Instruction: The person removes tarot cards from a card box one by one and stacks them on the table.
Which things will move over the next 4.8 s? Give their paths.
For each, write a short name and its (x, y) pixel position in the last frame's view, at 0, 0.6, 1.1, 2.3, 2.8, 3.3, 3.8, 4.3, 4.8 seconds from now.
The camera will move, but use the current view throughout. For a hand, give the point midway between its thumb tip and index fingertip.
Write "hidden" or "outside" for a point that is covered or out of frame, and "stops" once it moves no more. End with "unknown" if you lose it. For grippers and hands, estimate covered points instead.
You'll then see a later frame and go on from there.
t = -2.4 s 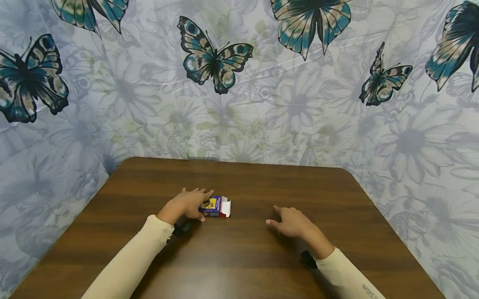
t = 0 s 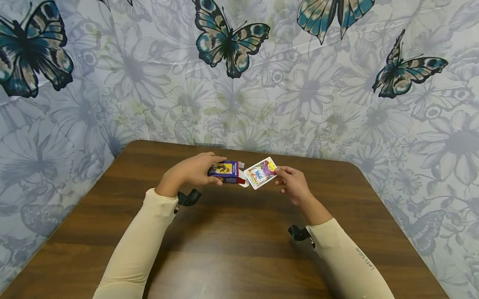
purple tarot card with yellow sun: (261, 173) (278, 196) (277, 197) stops
tarot card with red-robed figure: hidden hidden hidden hidden (243, 172) (246, 173) (241, 168) (241, 170) (257, 165)
right hand: (274, 170) (282, 184) (282, 186) (239, 181) (251, 181) (257, 181) (243, 177) (249, 177) (274, 168)

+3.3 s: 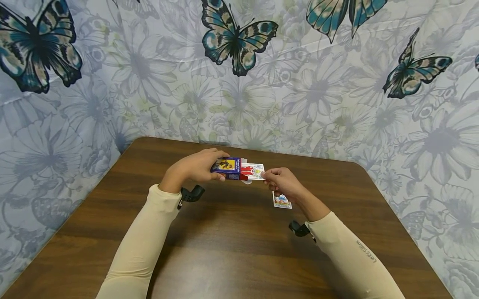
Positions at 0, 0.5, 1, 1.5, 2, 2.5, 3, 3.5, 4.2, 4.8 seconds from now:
tarot card with red-robed figure: (251, 171) (247, 167) (247, 168) (263, 163) (285, 177) (282, 192) (280, 194) (278, 201) stops
right hand: (261, 179) (247, 175) (253, 175) (278, 167) (292, 166) (287, 180) (285, 185) (276, 175) (239, 173) (243, 176)

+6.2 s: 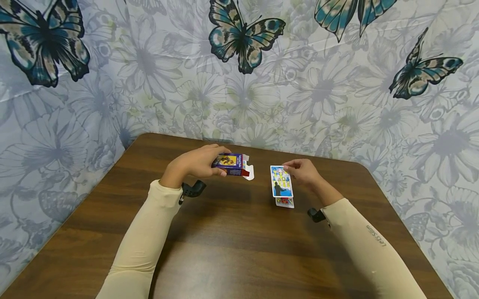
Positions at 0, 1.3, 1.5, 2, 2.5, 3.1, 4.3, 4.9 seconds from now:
blue tarot card with cups and dark silhouette: (281, 181) (284, 193) (283, 193) (282, 196) (282, 196) (282, 196) (282, 196) hidden
pale blue and yellow tarot card: hidden hidden hidden hidden hidden (238, 163) (270, 168) (279, 190)
right hand: (284, 167) (289, 184) (289, 184) (277, 174) (245, 172) (249, 172) (278, 159) (287, 179)

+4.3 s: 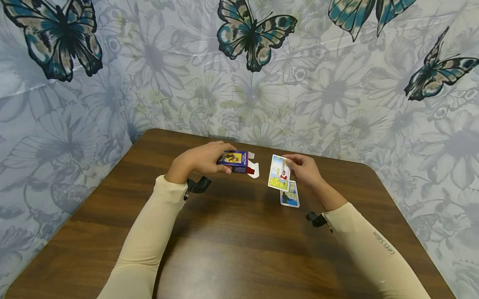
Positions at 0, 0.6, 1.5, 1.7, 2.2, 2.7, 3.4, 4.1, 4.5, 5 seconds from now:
pale blue and yellow tarot card: (280, 173) (286, 194) (285, 202) (285, 202) (285, 202) (285, 202) (285, 202) (285, 202) hidden hidden
white tarot card with red and green art: hidden hidden hidden hidden hidden (249, 160) (259, 164) (288, 190) (289, 195) (289, 195)
right hand: (285, 159) (293, 180) (281, 172) (265, 162) (247, 171) (251, 172) (269, 167) (289, 175) (292, 183) (293, 185)

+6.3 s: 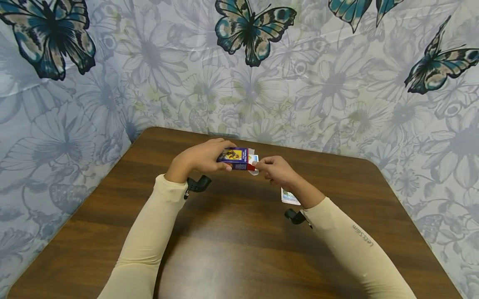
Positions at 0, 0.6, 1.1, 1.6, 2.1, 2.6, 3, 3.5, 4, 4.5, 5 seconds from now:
yellow tarot card with red and blue figure: (254, 160) (262, 161) (289, 177) (291, 189) (288, 195) (288, 195) (288, 195) (288, 195) (288, 195) hidden hidden
tarot card with orange wheel: hidden hidden hidden hidden hidden hidden hidden (254, 164) (279, 170) (291, 186) (290, 189)
right hand: (254, 169) (273, 162) (291, 164) (293, 177) (275, 163) (248, 167) (248, 169) (261, 170) (281, 157) (293, 172) (292, 178)

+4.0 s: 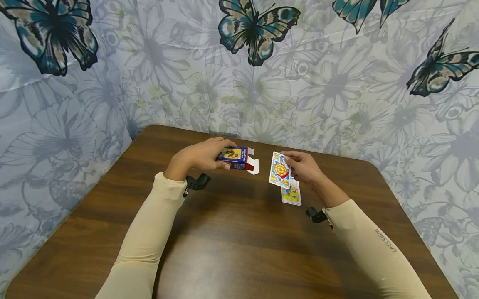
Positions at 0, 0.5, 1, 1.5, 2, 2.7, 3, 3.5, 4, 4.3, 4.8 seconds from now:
tarot card with orange wheel: (281, 170) (292, 187) (291, 189) (292, 193) (292, 193) (292, 193) (292, 193) hidden hidden hidden hidden
white tarot card with red and yellow figure: hidden hidden hidden hidden hidden (259, 162) (271, 168) (291, 187) (290, 190) (289, 195) (289, 195)
right hand: (282, 157) (294, 173) (292, 178) (255, 161) (249, 167) (266, 167) (280, 160) (293, 174) (292, 178) (268, 160) (248, 169)

